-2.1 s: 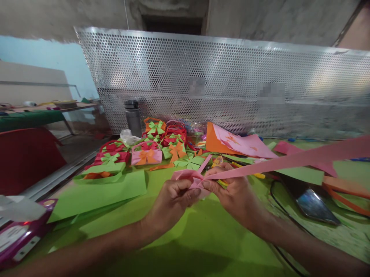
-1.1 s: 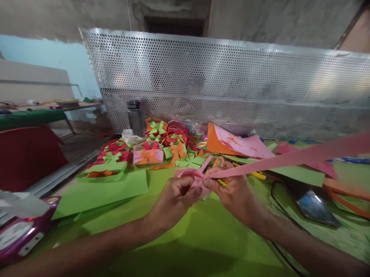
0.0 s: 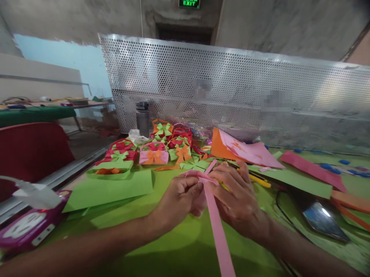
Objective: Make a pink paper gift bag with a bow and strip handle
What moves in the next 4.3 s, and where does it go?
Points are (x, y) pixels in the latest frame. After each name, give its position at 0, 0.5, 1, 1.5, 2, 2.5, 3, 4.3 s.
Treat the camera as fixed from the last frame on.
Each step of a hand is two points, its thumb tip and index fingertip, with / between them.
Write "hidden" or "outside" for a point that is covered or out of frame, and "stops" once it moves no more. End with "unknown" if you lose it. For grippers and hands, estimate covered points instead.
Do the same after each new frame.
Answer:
pink paper gift bag: (198, 187) (196, 188) (195, 173) (196, 174) (199, 176) (199, 180) (195, 177) (200, 180)
long pink paper strip: (218, 229) (207, 228) (191, 229) (189, 234) (193, 233) (198, 235) (190, 234) (199, 233)
left hand: (210, 184)/(210, 194) (204, 179)/(207, 186) (205, 181)/(205, 192) (209, 184)/(208, 192) (207, 187)/(212, 188) (210, 188)/(214, 190) (207, 185)/(207, 187) (207, 188)/(210, 189)
right hand: (214, 191)/(205, 188) (215, 195)/(203, 185) (213, 189)/(205, 186) (213, 185)/(213, 191) (208, 185)/(214, 167) (207, 188)/(207, 183) (211, 186)/(215, 173) (213, 186)/(215, 191)

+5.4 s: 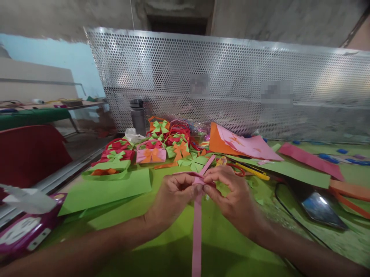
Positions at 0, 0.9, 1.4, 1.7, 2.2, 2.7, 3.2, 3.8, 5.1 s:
pink paper gift bag: (195, 178) (193, 177) (196, 180) (194, 178) (185, 165) (188, 168) stops
long pink paper strip: (197, 231) (196, 228) (195, 231) (205, 227) (207, 210) (205, 214) (207, 213) (211, 209) (215, 210)
left hand: (207, 186)/(206, 189) (203, 184)/(207, 187) (206, 188)/(205, 198) (195, 172)/(197, 179) (183, 156)/(184, 159) (183, 157)/(184, 158) (176, 152)/(185, 153) (175, 149)/(183, 150) (176, 151)/(178, 151)
right hand: (206, 185)/(205, 186) (207, 182)/(211, 187) (209, 178)/(212, 184) (213, 173)/(215, 166) (197, 192)/(199, 213) (196, 197)/(203, 218) (196, 197)/(201, 212) (197, 193)/(202, 208) (197, 191)/(201, 204)

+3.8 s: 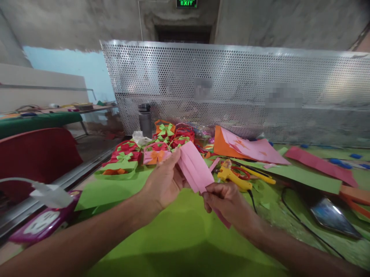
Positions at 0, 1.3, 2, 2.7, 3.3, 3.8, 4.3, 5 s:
pink paper gift bag: (194, 167) (194, 168) (194, 169) (196, 166) (196, 169) (196, 169) (194, 167) (179, 152)
long pink paper strip: (216, 209) (220, 210) (221, 212) (222, 213) (222, 215) (224, 215) (223, 214) (204, 183)
left hand: (181, 150)/(190, 152) (183, 152)/(184, 153) (193, 163)/(197, 167) (200, 167)/(202, 167) (191, 158)/(194, 160) (202, 174)/(199, 179) (204, 182)/(196, 193) (191, 169)/(179, 180)
right hand: (202, 193)/(207, 208) (202, 191)/(207, 204) (203, 191)/(207, 203) (201, 191)/(210, 208) (200, 192)/(209, 210) (204, 190)/(208, 206) (201, 192)/(206, 209) (215, 180)/(217, 193)

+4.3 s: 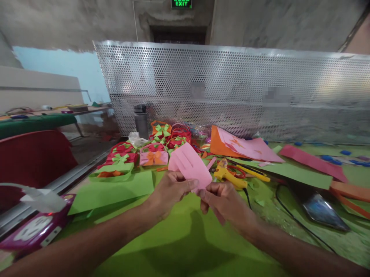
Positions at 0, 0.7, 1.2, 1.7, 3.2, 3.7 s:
pink paper gift bag: (190, 167) (174, 153) (171, 152) (159, 145) (162, 145) (167, 150)
long pink paper strip: (218, 213) (200, 183) (196, 175) (189, 159) (190, 163) (196, 171)
yellow hot glue gun: (229, 176) (229, 176) (224, 174) hidden (196, 191) (194, 193)
scissors with red and yellow handles: (237, 172) (237, 172) (237, 172) (237, 172) (237, 172) (228, 175)
left hand: (199, 182)/(191, 193) (187, 170)/(174, 180) (183, 165)/(172, 173) (172, 152)/(163, 158) (175, 156)/(168, 163) (178, 159)/(170, 167)
right hand: (197, 192)/(202, 209) (211, 180)/(213, 193) (223, 166)/(221, 170) unknown

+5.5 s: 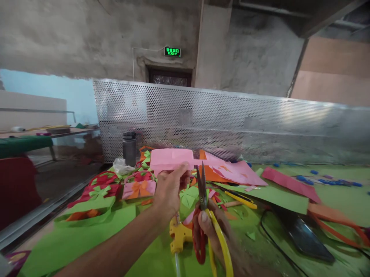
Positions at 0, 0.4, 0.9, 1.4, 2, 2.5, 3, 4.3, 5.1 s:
pink paper gift bag: (172, 161) (176, 166) (179, 169) (179, 170) (180, 170) (180, 168) (185, 191) (183, 220) (190, 233)
long pink paper strip: (206, 162) (213, 168) (217, 171) (218, 172) (218, 172) (195, 222) stops
scissors with red and yellow handles: (204, 209) (205, 210) (208, 209) (209, 209) (210, 209) (213, 206) (217, 203) (204, 208) (204, 208)
left hand: (189, 164)/(189, 170) (195, 169)/(193, 176) (199, 173)/(198, 181) (200, 173)/(198, 182) (201, 174)/(199, 183) (198, 173)/(196, 180) (194, 203)/(181, 208) (194, 233)/(182, 234) (180, 218)/(200, 197)
right hand: (201, 216)/(193, 214) (197, 219)/(195, 213) (198, 216)/(198, 210) (199, 215)/(200, 215) (200, 214)/(201, 215) (202, 203)/(205, 207) (218, 205)/(217, 203) (206, 243)/(196, 231) (211, 232)/(202, 231)

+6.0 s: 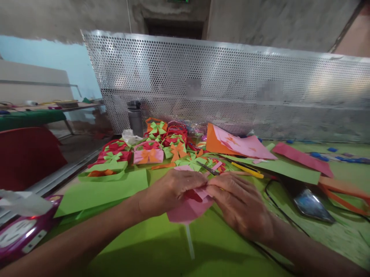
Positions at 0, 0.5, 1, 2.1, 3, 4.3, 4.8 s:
pink paper gift bag: (190, 203) (193, 203) (184, 177) (178, 164) (175, 172) stops
yellow hot glue gun: (194, 193) (194, 193) (194, 193) hidden (207, 186) stops
left hand: (205, 192)/(214, 189) (204, 193)/(214, 183) (178, 166)/(193, 160) (171, 156)/(179, 162) (174, 158)/(183, 160) stops
right hand: (219, 197)/(207, 194) (218, 196)/(207, 194) (214, 173)/(211, 168) unknown

